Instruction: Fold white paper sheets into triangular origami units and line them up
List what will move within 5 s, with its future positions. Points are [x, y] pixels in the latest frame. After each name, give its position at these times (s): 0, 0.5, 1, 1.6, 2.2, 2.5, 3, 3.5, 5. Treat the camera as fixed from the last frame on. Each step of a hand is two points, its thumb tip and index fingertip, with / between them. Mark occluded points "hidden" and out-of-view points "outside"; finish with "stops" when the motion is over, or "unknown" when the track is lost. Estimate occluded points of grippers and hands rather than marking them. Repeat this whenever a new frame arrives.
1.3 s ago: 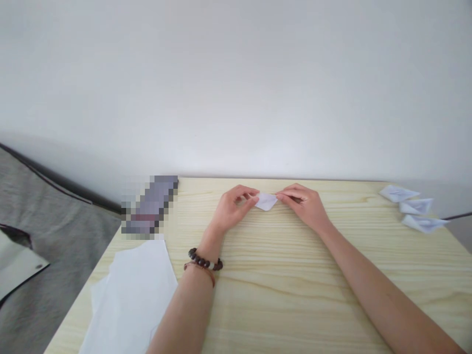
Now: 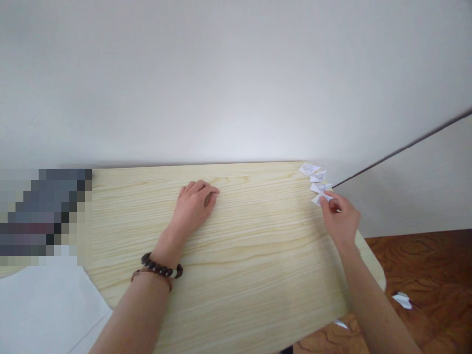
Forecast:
white paper sheet: [44, 313] [44, 313] [3, 339] [8, 337] [8, 340] [12, 342] [23, 342] [26, 344] [182, 220]
left hand: [215, 195]/[219, 194] [186, 237]/[192, 217] [77, 308]/[66, 286] [81, 307]/[76, 289] [109, 323]/[99, 301] [102, 322]/[102, 305] [85, 324]/[106, 297] [98, 303]/[106, 303] [206, 245]/[216, 236]
right hand: [321, 198]/[322, 192] [219, 206]/[215, 203] [210, 208]/[206, 205] [211, 209]/[206, 206] [211, 208]/[206, 205] [212, 209]/[207, 205] [212, 208]/[207, 205] [211, 209]/[207, 205] [208, 211]/[203, 198]

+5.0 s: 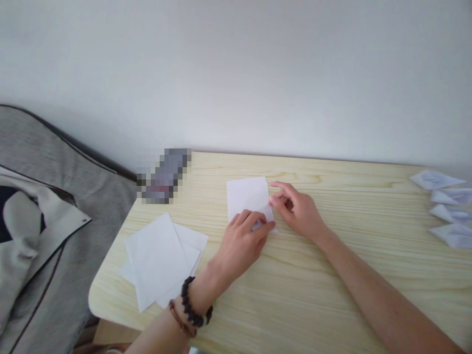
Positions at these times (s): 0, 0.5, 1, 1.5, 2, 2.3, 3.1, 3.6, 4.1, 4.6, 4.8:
white paper sheet: [249, 203] [277, 196] [278, 193] [282, 175] [283, 202] [280, 178] [283, 191] stops
left hand: [266, 231]/[276, 226] [272, 203]/[266, 185] [266, 186]/[267, 179] [272, 171]/[265, 168] [274, 182]/[274, 178] [275, 173]/[269, 171] [257, 156]/[272, 170] [277, 184]/[273, 172] [279, 179]/[276, 177] [277, 179]/[274, 178] [276, 175]/[274, 179]
right hand: [273, 200]/[269, 186] [290, 185]/[290, 172] [294, 180]/[301, 168] [300, 178]/[298, 178] [297, 183]/[298, 175] [295, 184]/[294, 178] [303, 182]/[288, 175] [318, 172]/[295, 166] [293, 185]/[289, 181] stops

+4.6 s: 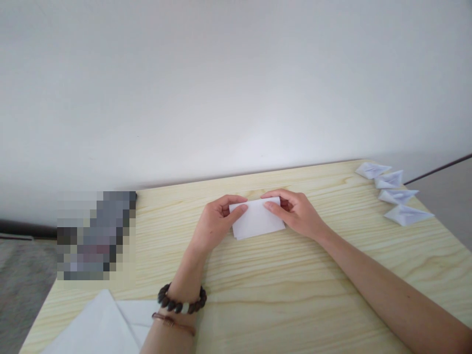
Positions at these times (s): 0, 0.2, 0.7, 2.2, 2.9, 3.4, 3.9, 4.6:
white paper sheet: [257, 218] [257, 218] [258, 218] [259, 221] [265, 234] [256, 226] [252, 215] [268, 221]
left hand: [249, 205]/[247, 203] [247, 202]/[247, 204] [247, 204]/[246, 204] [251, 208]/[249, 209] [256, 214]/[258, 220] [246, 206]/[245, 211] [237, 200]/[236, 204] [254, 211]/[253, 210]
right hand: [265, 205]/[262, 202] [266, 205]/[261, 202] [266, 206]/[261, 203] [267, 208]/[261, 205] [266, 217]/[269, 221] [274, 211]/[279, 215] [278, 202]/[280, 205] [268, 206]/[269, 209]

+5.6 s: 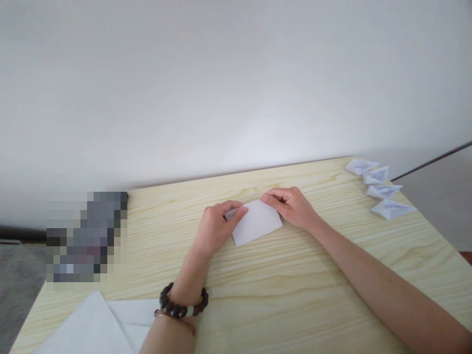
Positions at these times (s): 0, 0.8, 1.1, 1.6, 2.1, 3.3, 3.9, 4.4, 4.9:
white paper sheet: [255, 221] [254, 245] [257, 237] [260, 221] [254, 226] [250, 211] [246, 213] stops
left hand: [246, 209]/[246, 210] [250, 221]/[251, 230] [245, 219]/[243, 233] [230, 215]/[229, 231] [246, 209]/[246, 216] [238, 206]/[241, 195] stops
right hand: [262, 198]/[263, 209] [255, 219]/[255, 223] [256, 211]/[258, 216] [264, 196]/[265, 203] [260, 202]/[262, 207] [261, 199]/[253, 197] [260, 210]/[245, 207] stops

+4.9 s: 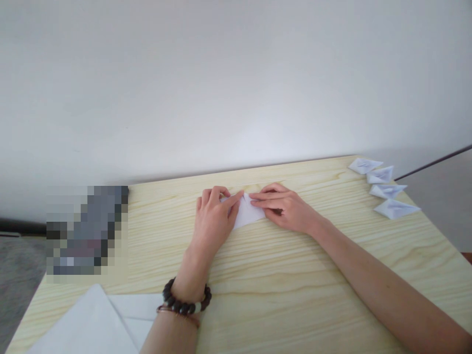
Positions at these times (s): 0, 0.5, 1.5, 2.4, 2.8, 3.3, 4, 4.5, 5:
white paper sheet: [248, 210] [248, 210] [250, 208] [243, 220] [237, 216] [246, 231] [251, 227] [231, 214] [248, 212]
left hand: [237, 203]/[242, 193] [237, 202]/[242, 191] [246, 205]/[243, 192] [239, 200]/[240, 204] [231, 198]/[233, 203] [245, 209]/[247, 212] [246, 207]/[245, 215] [224, 195]/[227, 206] [231, 203]/[240, 194]
right hand: [265, 207]/[248, 205] [266, 206]/[248, 206] [262, 198]/[255, 193] [255, 204]/[257, 209] [267, 198]/[270, 206] [252, 209]/[257, 214] [255, 207]/[261, 214] [268, 201]/[271, 210] [260, 193]/[256, 189]

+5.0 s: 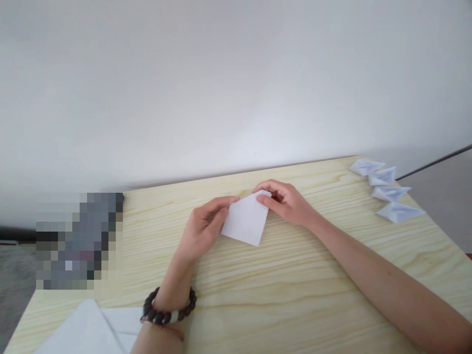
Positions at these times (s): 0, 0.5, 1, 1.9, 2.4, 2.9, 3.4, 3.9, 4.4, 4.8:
white paper sheet: [246, 218] [249, 204] [244, 193] stops
left hand: [228, 209]/[238, 200] [230, 210]/[237, 204] [238, 212]/[241, 206] [241, 212]/[246, 205] [244, 215]/[250, 210] [245, 216]/[253, 207] [239, 208]/[242, 209] [237, 207]/[239, 206] [239, 209]/[245, 198] [239, 209]/[246, 204]
right hand: [258, 198]/[254, 194] [258, 197]/[254, 181] [253, 205]/[253, 206] [256, 192]/[258, 193] [257, 193]/[260, 193] [255, 194]/[259, 192] [255, 196]/[254, 200] [255, 196]/[254, 201] [254, 194]/[257, 199] [254, 195]/[260, 199]

